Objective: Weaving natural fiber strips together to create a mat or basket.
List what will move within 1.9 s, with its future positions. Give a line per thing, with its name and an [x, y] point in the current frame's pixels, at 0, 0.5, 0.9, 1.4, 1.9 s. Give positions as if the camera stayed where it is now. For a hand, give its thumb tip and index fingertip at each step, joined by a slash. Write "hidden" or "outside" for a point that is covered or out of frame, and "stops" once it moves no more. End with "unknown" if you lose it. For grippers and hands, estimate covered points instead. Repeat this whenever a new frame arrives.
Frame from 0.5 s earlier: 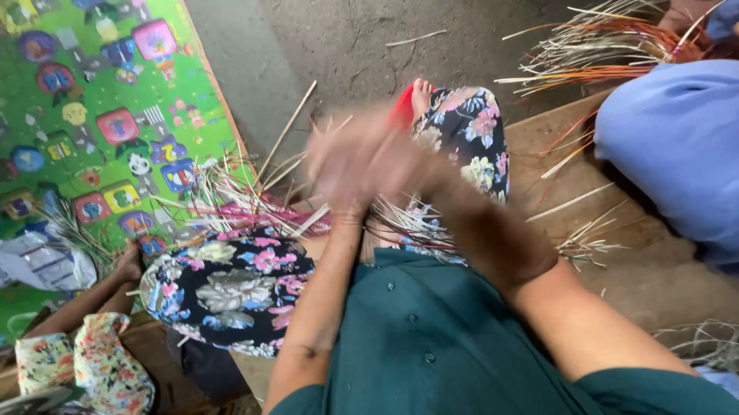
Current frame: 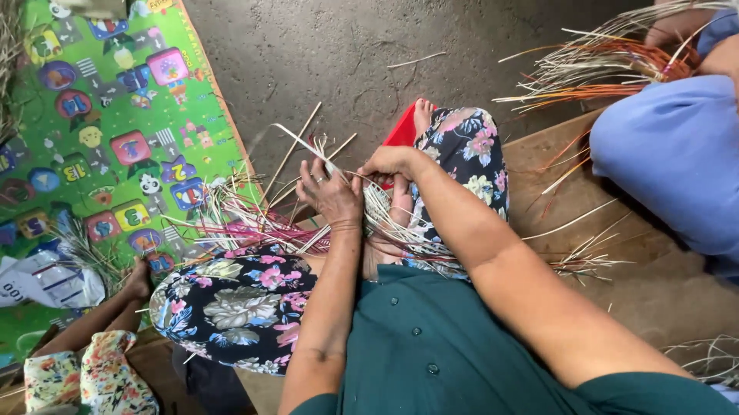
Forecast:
long pale fiber strip: [309, 148] [398, 124] [186, 195] [331, 146] hidden
left hand: [360, 175]/[347, 181] [374, 184]/[361, 178] [351, 174]/[331, 185] [359, 174]/[346, 177] [352, 163]/[360, 181]
right hand: [362, 172]/[370, 179] [457, 48]/[450, 47] [309, 221]/[303, 219] [364, 173]/[369, 177] [420, 66]/[408, 69]

